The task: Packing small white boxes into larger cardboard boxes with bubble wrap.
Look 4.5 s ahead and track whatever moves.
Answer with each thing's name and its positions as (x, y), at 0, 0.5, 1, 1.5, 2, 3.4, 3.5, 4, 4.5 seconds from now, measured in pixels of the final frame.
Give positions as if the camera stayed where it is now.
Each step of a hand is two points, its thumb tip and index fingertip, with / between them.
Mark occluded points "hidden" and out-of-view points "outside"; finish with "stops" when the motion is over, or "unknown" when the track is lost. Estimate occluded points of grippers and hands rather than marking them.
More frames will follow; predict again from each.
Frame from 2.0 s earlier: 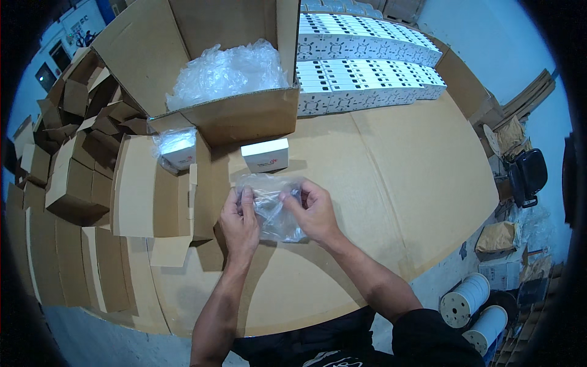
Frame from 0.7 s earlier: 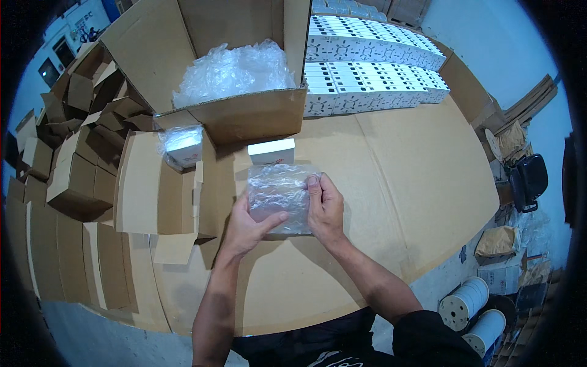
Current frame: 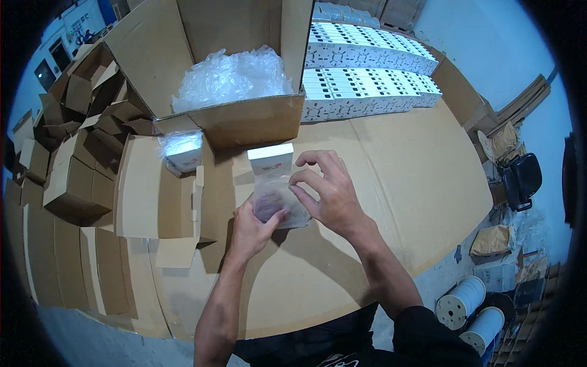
small white box with red logo: (271, 160) (271, 160) (271, 160) (275, 158) (318, 125) (269, 176) (265, 173) (272, 191) (270, 192)
clear plastic bag: (281, 202) (280, 204) (284, 195) (280, 193) (279, 194) (273, 199) (269, 194) (274, 196) (270, 187)
left hand: (286, 212)/(277, 197) (290, 217)/(279, 194) (287, 216)/(273, 191) (287, 216)/(270, 188) (283, 217)/(268, 189) (269, 191)/(262, 183) (265, 188)/(260, 181) (245, 177)/(254, 169) (233, 179)/(246, 162)
right hand: (297, 191)/(298, 179) (292, 212)/(286, 203) (311, 145)/(302, 126) (294, 162)/(288, 145) (334, 143)/(342, 134) (296, 166)/(294, 157) (287, 173)/(284, 166) (290, 163)/(278, 161) (294, 162)/(278, 158)

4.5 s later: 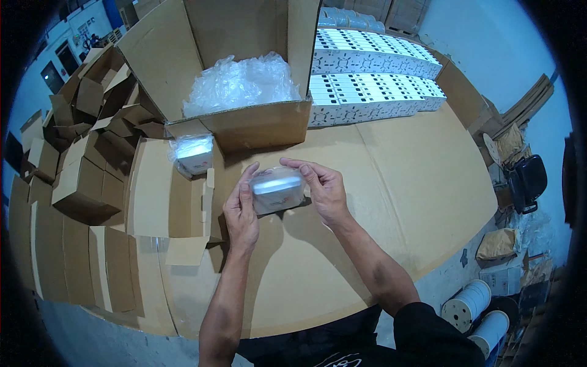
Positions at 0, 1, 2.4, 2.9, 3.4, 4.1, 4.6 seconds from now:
small white box with red logo: (278, 194) (279, 189) (284, 194) (288, 191) (280, 192) (195, 145) (192, 162)
clear plastic bag: (278, 189) (274, 184) (276, 192) (285, 191) (278, 192) (193, 146) (189, 160)
left hand: (242, 181)/(255, 165) (275, 193)/(269, 176) (264, 189)/(247, 187) (280, 198)/(278, 185) (279, 199)/(270, 178) (279, 279)/(263, 253) (279, 279)/(264, 255)
right hand: (301, 165)/(286, 161) (288, 191)/(283, 168) (295, 191)/(287, 178) (296, 190)/(291, 180) (296, 191)/(290, 180) (225, 141)/(223, 128) (213, 155)/(213, 145)

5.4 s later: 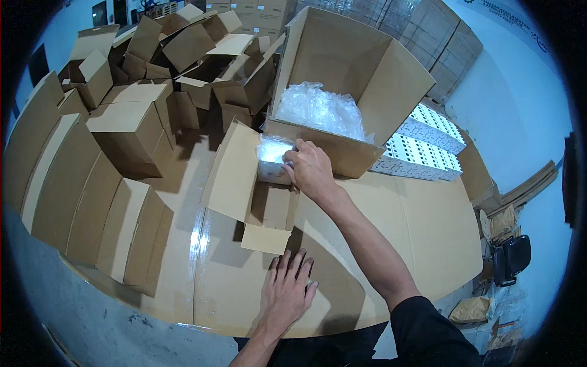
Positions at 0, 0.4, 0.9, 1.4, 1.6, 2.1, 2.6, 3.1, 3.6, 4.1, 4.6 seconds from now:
small white box with red logo: hidden hidden (443, 171) (439, 169) (437, 174) (433, 189) (379, 199) (352, 187) (346, 194) (354, 194) (354, 194)
left hand: (316, 284)/(310, 261) (312, 280)/(310, 254) (333, 226)/(334, 205) (329, 207)/(333, 193) (329, 207)/(333, 193) (331, 209)/(333, 195) (338, 191)/(339, 189) (327, 190)/(323, 177) (321, 203)/(321, 187) (339, 168)/(345, 156) (332, 110)/(329, 102)
right hand: (286, 167)/(288, 161) (309, 188)/(313, 165) (402, 194)/(406, 182) (430, 179)/(438, 167) (431, 178)/(440, 168) (430, 195)/(435, 186) (373, 207)/(378, 196) (354, 202)/(357, 195) (349, 207)/(356, 194) (356, 209)/(361, 192) (355, 211)/(358, 200)

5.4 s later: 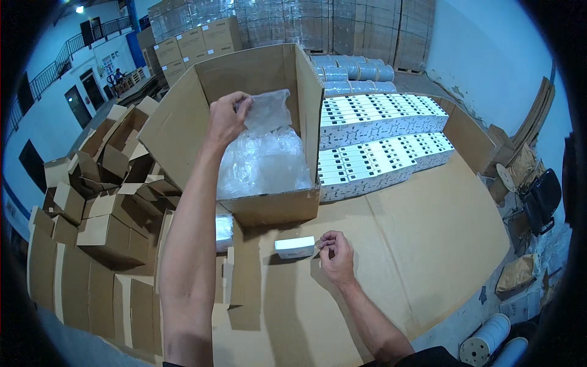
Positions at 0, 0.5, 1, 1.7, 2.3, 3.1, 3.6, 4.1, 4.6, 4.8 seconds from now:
clear plastic bag: (267, 112) (280, 234) (311, 312) (309, 315) (306, 298) (307, 306) (307, 311) (305, 319) (301, 313) (305, 312)
left hand: (249, 101)/(249, 100) (251, 240)/(255, 237) (284, 319)/(281, 316) (283, 296)/(288, 300) (291, 305)/(281, 294) (304, 316)/(294, 304) (304, 311)/(298, 304) (306, 311)/(298, 302) (316, 319)/(298, 300) (318, 319)/(297, 299)
right hand: (326, 247)/(324, 238) (324, 269)/(325, 256) (336, 290)/(328, 293) (332, 291)/(331, 297) (327, 302)/(328, 301) (333, 295)/(327, 302) (337, 287)/(340, 279) (315, 307)/(315, 301) (303, 306)/(301, 300) (299, 303)/(297, 299)

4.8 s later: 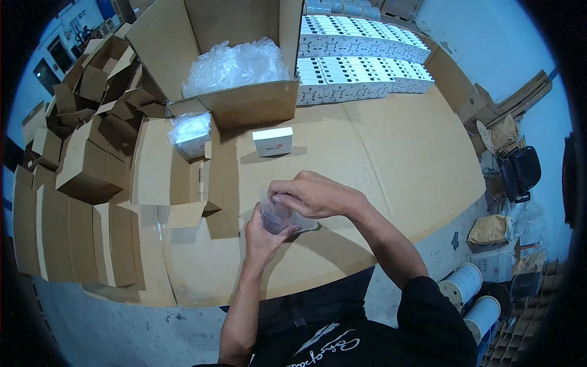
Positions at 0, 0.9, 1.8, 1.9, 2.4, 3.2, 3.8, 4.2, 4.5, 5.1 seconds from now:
small white box with red logo: (272, 142) (272, 142) (293, 124) (285, 135) (281, 166) (280, 175) (284, 175) (281, 163) (279, 164) (280, 168)
clear plastic bag: (285, 216) (279, 188) (277, 188) (277, 190) (279, 191) (279, 180) (279, 172) (272, 161) (273, 162) (276, 167)
left hand: (299, 225)/(276, 204) (288, 209)/(266, 193) (286, 206)/(264, 189) (287, 206)/(264, 189) (287, 206)/(266, 189) (265, 178)/(263, 174) (253, 165)/(259, 161) (246, 157)/(251, 152) (269, 163)/(263, 149) (266, 164)/(264, 162)
right hand: (279, 201)/(277, 198) (308, 131)/(304, 116) (315, 136)/(322, 127) (311, 140)/(317, 131) (299, 152)/(302, 145) (289, 161)/(282, 163) (297, 151)/(284, 147) (283, 173)/(289, 131) (285, 172)/(284, 140) (291, 162)/(292, 162)

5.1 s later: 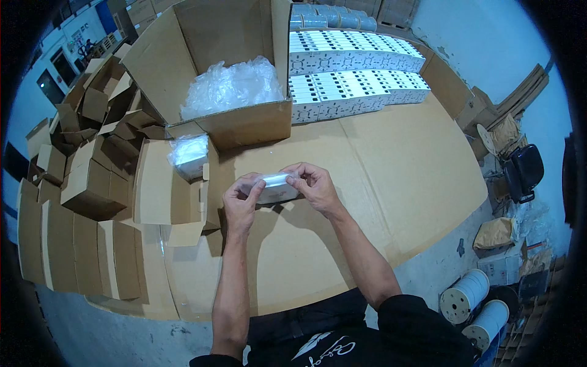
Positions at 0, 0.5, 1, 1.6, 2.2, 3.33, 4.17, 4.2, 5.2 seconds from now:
small white box with red logo: (276, 188) (273, 189) (277, 189) (282, 186) (279, 188) (191, 164) (195, 171) (194, 172) (188, 170)
clear plastic bag: (273, 186) (268, 187) (272, 187) (281, 185) (278, 188) (189, 165) (192, 169) (192, 170) (186, 167)
left hand: (263, 183)/(261, 181) (261, 181)/(256, 180) (257, 179)/(251, 184) (276, 192)/(275, 185) (276, 186)/(269, 172) (281, 267)/(264, 242) (280, 265)/(263, 240) (280, 266)/(263, 240) (277, 190)/(265, 166)
right hand: (287, 181)/(288, 181) (293, 174)/(293, 163) (289, 179)/(283, 173) (289, 178)/(283, 174) (293, 181)/(288, 171) (209, 150)/(206, 141) (205, 166)/(207, 159) (205, 166)/(208, 160) (354, 129)/(357, 112)

